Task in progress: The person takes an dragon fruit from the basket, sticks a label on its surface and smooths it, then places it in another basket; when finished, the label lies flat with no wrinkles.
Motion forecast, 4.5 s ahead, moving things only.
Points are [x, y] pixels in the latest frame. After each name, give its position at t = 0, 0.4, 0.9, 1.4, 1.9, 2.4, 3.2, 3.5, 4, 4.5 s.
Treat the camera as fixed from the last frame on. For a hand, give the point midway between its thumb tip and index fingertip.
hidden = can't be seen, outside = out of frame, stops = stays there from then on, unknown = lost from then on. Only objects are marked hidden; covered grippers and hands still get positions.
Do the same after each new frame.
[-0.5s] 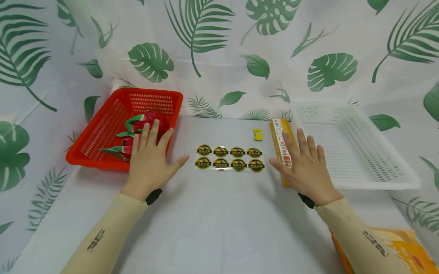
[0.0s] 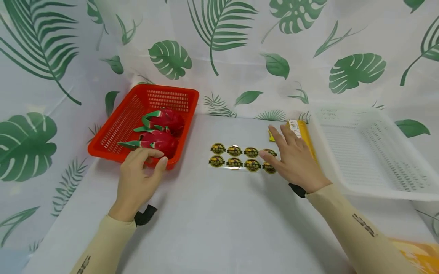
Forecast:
red dragon fruit with green tips: [159, 143] [159, 143] [159, 143] [159, 143] [144, 144] [143, 144] [142, 146] [143, 145] [143, 143] [149, 139]
left hand: [173, 157] [159, 168] [158, 163] stops
right hand: [272, 139] [232, 138] [179, 134] [166, 142] [161, 142] [161, 144] [158, 148] [160, 148] [157, 147] [160, 140]

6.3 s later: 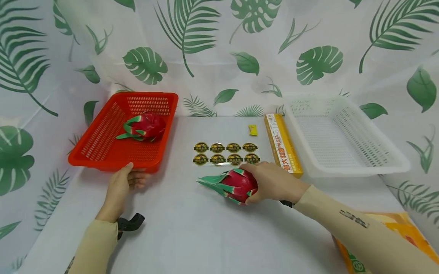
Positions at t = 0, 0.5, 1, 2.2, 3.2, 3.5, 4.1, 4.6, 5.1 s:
red dragon fruit with green tips: [238, 185] [244, 195] [246, 198] stops
round gold and black label: [201, 148] [201, 148] [201, 148] [201, 148] [201, 148] [202, 149] [202, 149] [207, 146] [215, 148]
left hand: [148, 165] [188, 168] [197, 154] [205, 150] [202, 149] [203, 150] [203, 151] [203, 149] [205, 146]
right hand: [249, 186] [256, 194] [247, 176] [209, 145] [212, 144] [212, 145] [214, 147] [219, 144] [227, 147]

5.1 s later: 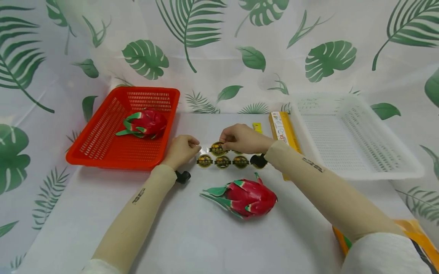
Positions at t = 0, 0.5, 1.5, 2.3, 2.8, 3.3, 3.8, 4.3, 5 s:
round gold and black label: [218, 148] [232, 152] [261, 186] [263, 192] stops
left hand: [208, 145] [237, 157] [262, 185] [263, 191] [263, 189] [262, 194] [261, 197] [258, 194] [260, 190]
right hand: [230, 147] [245, 153] [277, 185] [276, 190] [271, 186] [270, 189] [274, 197] [276, 192] [274, 187]

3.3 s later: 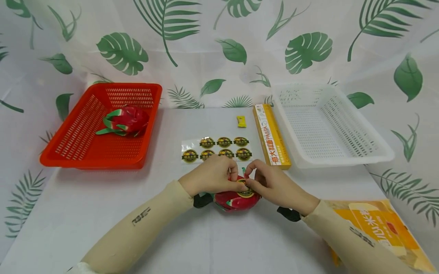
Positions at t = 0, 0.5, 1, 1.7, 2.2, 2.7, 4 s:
red dragon fruit with green tips: [236, 195] [236, 195] [236, 195] [236, 195] [236, 195] [236, 192] [243, 172]
round gold and black label: [246, 188] [245, 187] [245, 185] [245, 186] [247, 187] [247, 186] [252, 164]
left hand: [245, 185] [244, 188] [242, 186] [244, 182] [245, 180] [245, 185] [252, 173]
right hand: [253, 180] [257, 187] [259, 183] [257, 178] [271, 180] [312, 168] [368, 159]

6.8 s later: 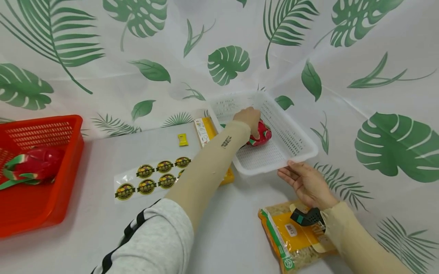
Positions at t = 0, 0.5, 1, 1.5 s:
left hand: [264, 130] [259, 125] [257, 122] [236, 120]
right hand: [294, 160] [294, 161] [293, 160] [285, 166]

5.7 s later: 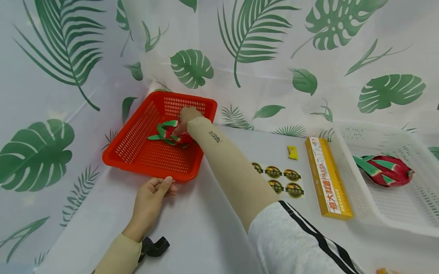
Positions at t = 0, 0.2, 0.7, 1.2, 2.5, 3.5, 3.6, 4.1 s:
red dragon fruit with green tips: [180, 134] [180, 134] [179, 133] [178, 133] [243, 181] [279, 223] [281, 227] [287, 236]
right hand: [185, 129] [185, 129] [184, 129] [183, 128] [249, 174] [287, 217] [290, 221] [297, 233]

